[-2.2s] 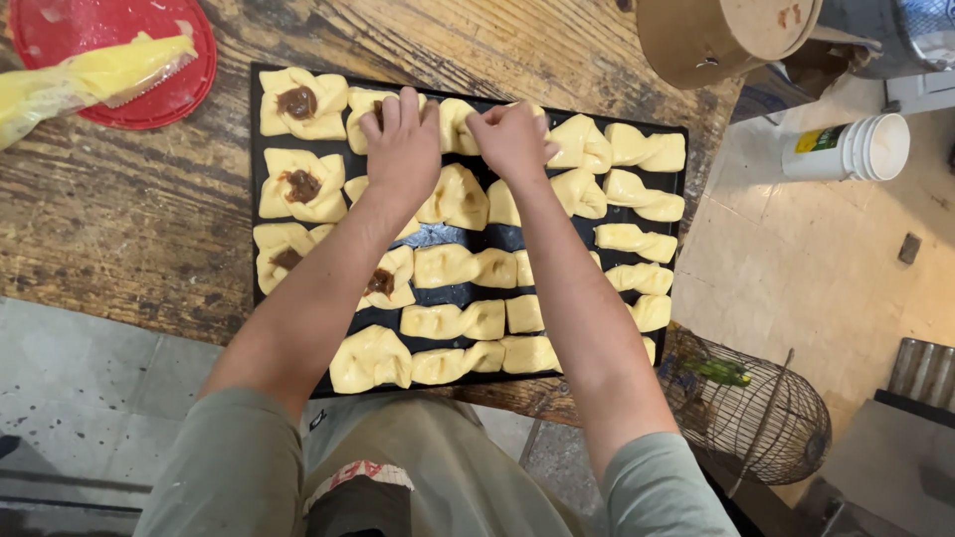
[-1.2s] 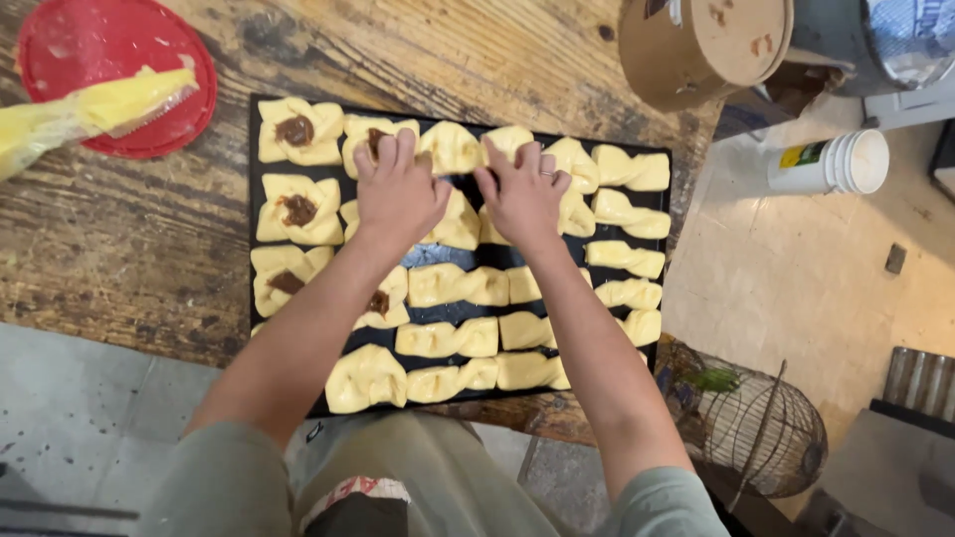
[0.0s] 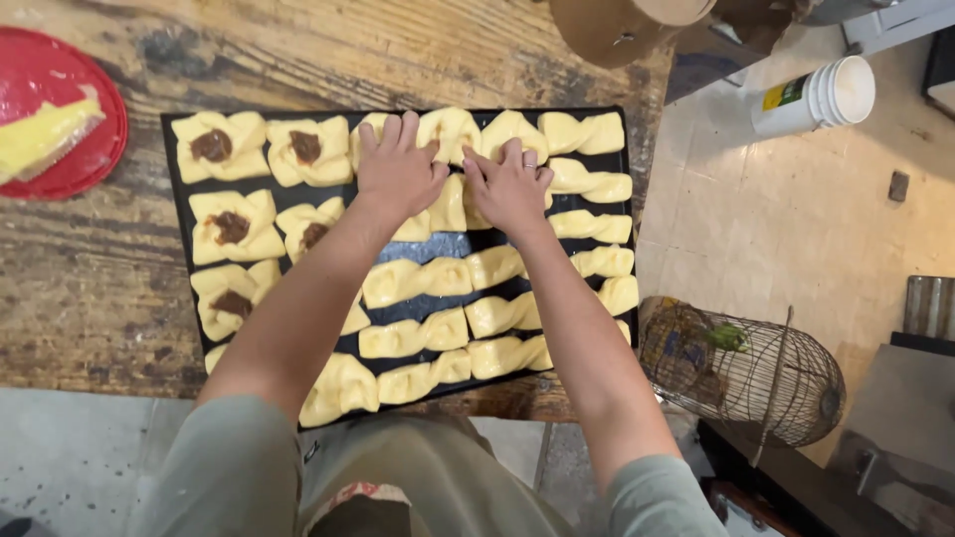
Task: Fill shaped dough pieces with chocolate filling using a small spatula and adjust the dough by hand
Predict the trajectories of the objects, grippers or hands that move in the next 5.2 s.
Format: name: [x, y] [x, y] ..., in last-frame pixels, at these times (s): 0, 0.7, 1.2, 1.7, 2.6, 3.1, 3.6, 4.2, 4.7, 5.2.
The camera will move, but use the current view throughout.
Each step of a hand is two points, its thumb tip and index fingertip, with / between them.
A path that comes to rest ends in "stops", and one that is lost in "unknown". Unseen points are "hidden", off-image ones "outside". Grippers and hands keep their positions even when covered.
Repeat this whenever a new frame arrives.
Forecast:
left hand: [440, 166]/[434, 149] [454, 234]/[451, 201] [455, 225]/[443, 210] [457, 233]/[446, 206] [512, 217]/[511, 190] [514, 214]/[500, 204] [514, 180]/[503, 144] [506, 172]/[494, 163] [492, 212]/[487, 189] [503, 309]/[499, 275]
right hand: [463, 165]/[468, 169] [469, 227]/[473, 206] [478, 229]/[479, 217] [480, 223]/[480, 211] [536, 224]/[535, 199] [550, 222]/[540, 204] [544, 182]/[541, 149] [540, 166]/[531, 157] [573, 178]/[562, 163] [544, 303]/[540, 272]

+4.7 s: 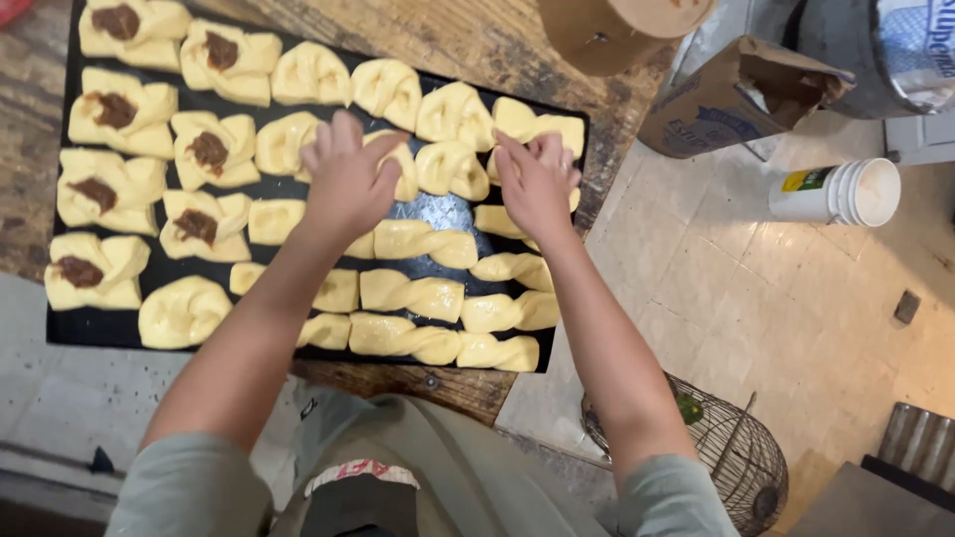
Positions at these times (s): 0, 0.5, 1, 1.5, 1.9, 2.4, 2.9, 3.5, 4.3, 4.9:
left hand: [396, 163]/[403, 141] [396, 278]/[400, 239] [389, 272]/[385, 251] [380, 330]/[381, 297] [367, 324]/[369, 296] [369, 371]/[379, 332] [374, 366]/[365, 344] [428, 381]/[409, 354] [486, 391]/[478, 363] [511, 349]/[497, 327]
right hand: [497, 152]/[495, 137] [442, 284]/[451, 252] [454, 275]/[459, 260] [423, 336]/[430, 304] [436, 332]/[439, 306] [438, 380]/[444, 348] [435, 385]/[442, 361] [490, 392]/[498, 368] [531, 391]/[528, 365] [528, 351]/[528, 327]

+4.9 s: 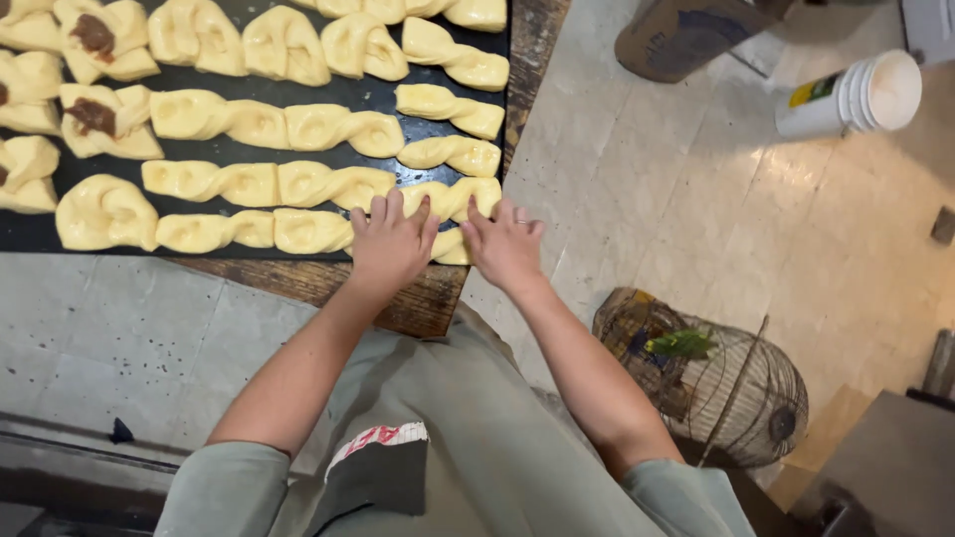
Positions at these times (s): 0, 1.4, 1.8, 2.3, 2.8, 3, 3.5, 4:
left hand: [437, 217]/[426, 202] [439, 121]/[435, 91] [414, 115]/[412, 88] [443, 61]/[438, 38] [432, 40]/[422, 45] outside outside [349, 23]/outside
right hand: [463, 225]/[467, 207] [469, 133]/[481, 114] [482, 127]/[483, 113] [467, 76]/[479, 57] [487, 53]/[489, 68] [482, 23]/outside [481, 12]/[480, 3] [555, 54]/[566, 27]

